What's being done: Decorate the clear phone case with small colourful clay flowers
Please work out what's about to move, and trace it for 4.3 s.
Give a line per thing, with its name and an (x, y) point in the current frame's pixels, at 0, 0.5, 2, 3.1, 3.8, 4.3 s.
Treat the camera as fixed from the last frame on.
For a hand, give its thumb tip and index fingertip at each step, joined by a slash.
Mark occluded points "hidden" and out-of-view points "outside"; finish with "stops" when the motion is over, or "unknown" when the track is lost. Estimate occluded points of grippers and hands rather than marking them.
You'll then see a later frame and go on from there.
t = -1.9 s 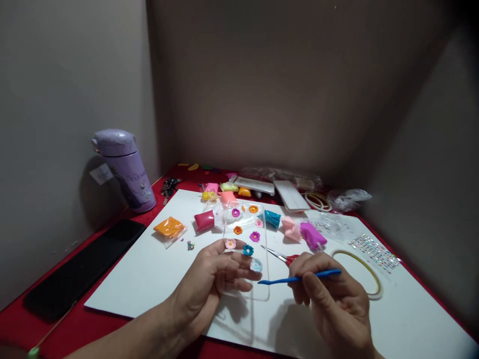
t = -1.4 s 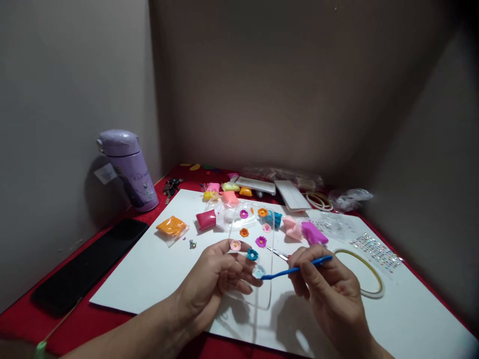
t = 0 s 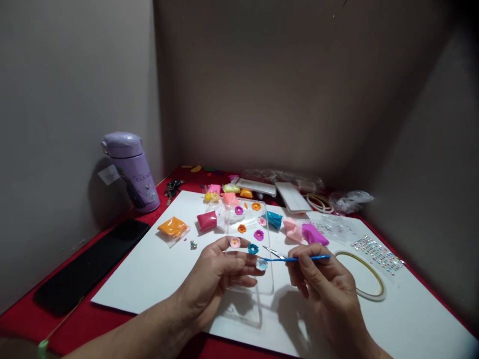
clear phone case with clay flowers: (249, 245) (237, 235) (242, 274) (249, 272) stops
blue sculpting tool: (296, 259) (270, 271) (293, 256) (293, 248) (285, 251) (279, 258)
left hand: (252, 264)/(248, 245) (241, 244)/(236, 229) (249, 273)/(236, 258) (239, 263)/(231, 240) (242, 218)/(252, 205) (236, 219)/(239, 224)
right hand: (302, 255)/(298, 257) (279, 276)/(264, 267) (298, 255)/(290, 252) (302, 248)/(293, 243) (295, 249)/(289, 249) (309, 258)/(311, 258)

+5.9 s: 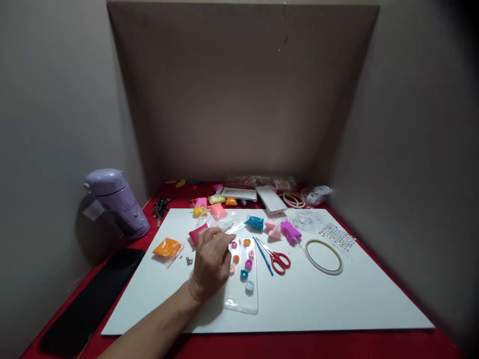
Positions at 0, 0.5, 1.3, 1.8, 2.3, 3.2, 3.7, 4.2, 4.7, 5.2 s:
bag of magenta clay: (290, 232) (290, 232) (290, 232) (290, 232) (290, 232) (290, 232) (290, 228) (297, 216) (296, 216) (293, 220)

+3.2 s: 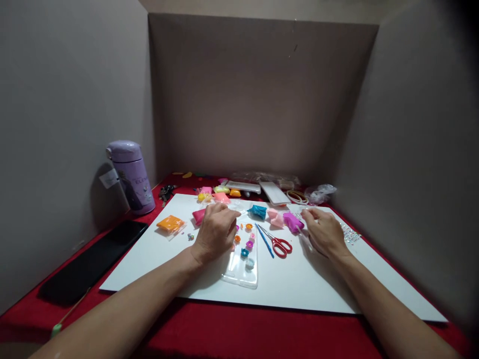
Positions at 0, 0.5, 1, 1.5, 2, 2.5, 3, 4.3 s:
bag of magenta clay: (293, 222) (292, 219) (300, 206) (298, 205) (295, 207) (278, 220) (270, 229) (267, 233)
left hand: (231, 221)/(241, 218) (233, 224)/(242, 220) (227, 216)/(234, 213) (231, 216)/(232, 222) (231, 215)/(233, 221) (244, 222)/(246, 225) (254, 232)/(257, 233) (252, 233)/(254, 238)

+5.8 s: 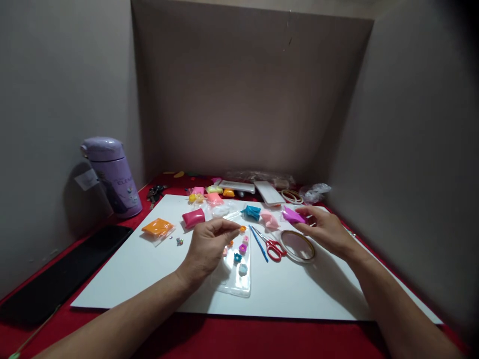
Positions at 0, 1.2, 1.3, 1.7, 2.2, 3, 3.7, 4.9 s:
left hand: (242, 229)/(241, 227) (239, 222)/(234, 233) (237, 219)/(232, 234) (238, 221)/(231, 230) (234, 216)/(228, 229) (246, 240)/(241, 241) (237, 221)/(236, 236) (245, 235)/(241, 242)
right hand: (294, 220)/(292, 215) (297, 221)/(297, 217) (297, 220)/(297, 217) (296, 219)/(296, 219) (295, 219)/(296, 219) (296, 214)/(295, 214) (265, 244)/(263, 246) (279, 251)/(269, 241)

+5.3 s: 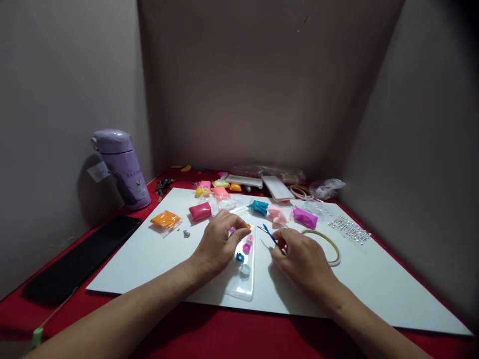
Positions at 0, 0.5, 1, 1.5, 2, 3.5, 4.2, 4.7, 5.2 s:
blue sculpting tool: (274, 239) (281, 239) (284, 238) (292, 234) (296, 232) (267, 259) stops
tiny piece of magenta clay: hidden (247, 252) hidden hidden hidden (244, 267) stops
left hand: (248, 227)/(247, 235) (248, 251)/(244, 254) (245, 262)/(249, 272) (248, 262)/(252, 272) (251, 256)/(251, 265) (221, 287)/(221, 281) stops
right hand: (282, 246)/(278, 245) (277, 235)/(271, 229) (278, 240)/(276, 228) (284, 233)/(281, 226) (289, 231)/(284, 226) (267, 261)/(269, 271) (266, 262)/(267, 271) stops

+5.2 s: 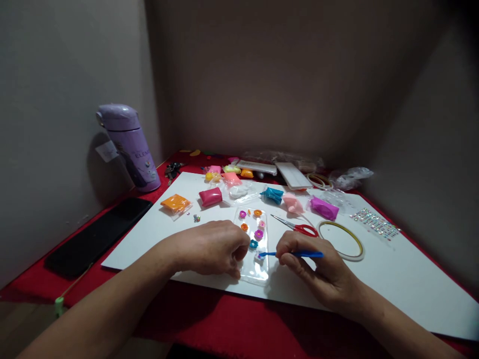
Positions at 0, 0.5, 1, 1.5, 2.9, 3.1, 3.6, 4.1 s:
right hand: (283, 255)/(284, 264) (283, 257)/(283, 265) (282, 255)/(282, 264) (287, 253)/(285, 260) (284, 249)/(285, 259) (283, 248)/(284, 256) (283, 247)/(285, 257) (286, 245)/(287, 255)

